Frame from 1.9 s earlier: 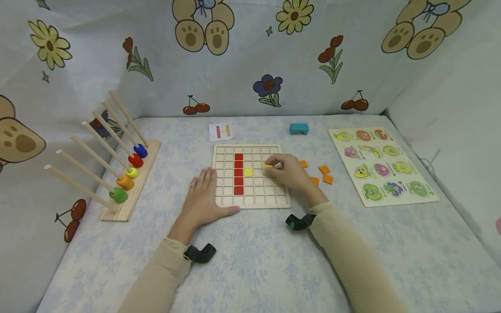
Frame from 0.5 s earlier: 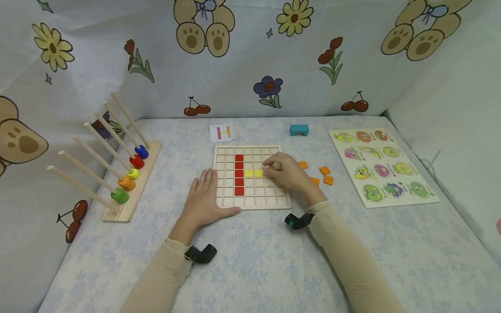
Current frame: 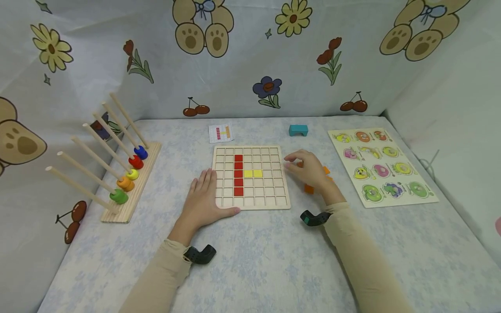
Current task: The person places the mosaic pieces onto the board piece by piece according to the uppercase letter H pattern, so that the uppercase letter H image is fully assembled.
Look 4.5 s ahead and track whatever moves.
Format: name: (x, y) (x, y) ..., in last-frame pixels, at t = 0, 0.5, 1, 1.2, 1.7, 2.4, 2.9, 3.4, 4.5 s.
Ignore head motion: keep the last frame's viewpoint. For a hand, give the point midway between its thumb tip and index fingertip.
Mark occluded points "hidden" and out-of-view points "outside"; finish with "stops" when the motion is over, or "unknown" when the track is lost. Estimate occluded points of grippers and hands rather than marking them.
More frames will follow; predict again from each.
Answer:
orange square mosaic tile: (300, 164) (300, 164) (300, 164) (301, 164) (301, 163) (300, 165) (280, 159) (266, 155) (266, 158)
right hand: (288, 162) (303, 161) (303, 162) (303, 163) (303, 164) (302, 166) (281, 159) (267, 155) (279, 155)

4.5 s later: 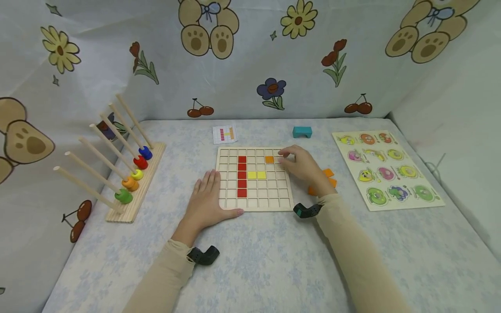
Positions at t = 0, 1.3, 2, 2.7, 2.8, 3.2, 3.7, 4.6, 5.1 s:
orange square mosaic tile: (312, 191) (312, 191) (312, 190) (313, 189) (313, 188) (313, 187) (295, 170) (271, 165) (269, 166)
right hand: (283, 156) (317, 179) (314, 188) (314, 191) (314, 191) (314, 190) (296, 171) (271, 164) (270, 166)

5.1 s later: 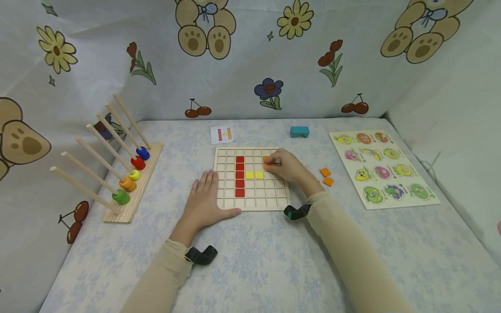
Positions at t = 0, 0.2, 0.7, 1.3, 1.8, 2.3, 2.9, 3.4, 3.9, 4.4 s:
orange square mosaic tile: hidden hidden hidden (315, 185) (314, 183) (315, 182) (315, 181) (302, 177) (277, 171) (269, 172)
right hand: (268, 165) (269, 168) (285, 169) (315, 177) (316, 181) (315, 182) (315, 184) (301, 178) (277, 173) (269, 174)

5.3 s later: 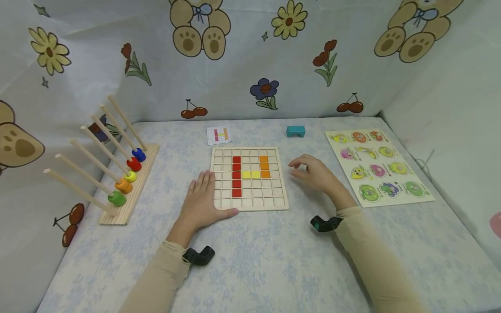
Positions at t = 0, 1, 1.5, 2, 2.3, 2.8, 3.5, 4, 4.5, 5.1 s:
orange square mosaic tile: hidden (320, 170) (319, 169) (308, 166) (291, 170) (270, 177) (267, 181) stops
right hand: (293, 169) (322, 171) (320, 170) (310, 167) (293, 170) (272, 179) (268, 182) (268, 184) (292, 176) (324, 177)

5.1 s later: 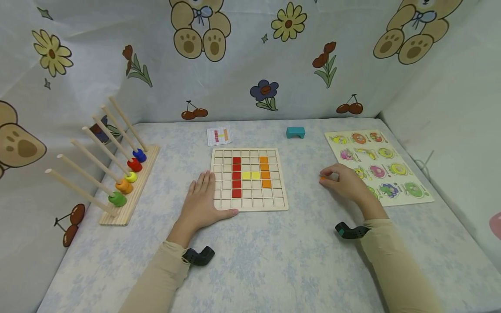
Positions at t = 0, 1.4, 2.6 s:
orange square mosaic tile: (323, 180) (273, 184) (267, 191)
right hand: (324, 178) (275, 186) (268, 195)

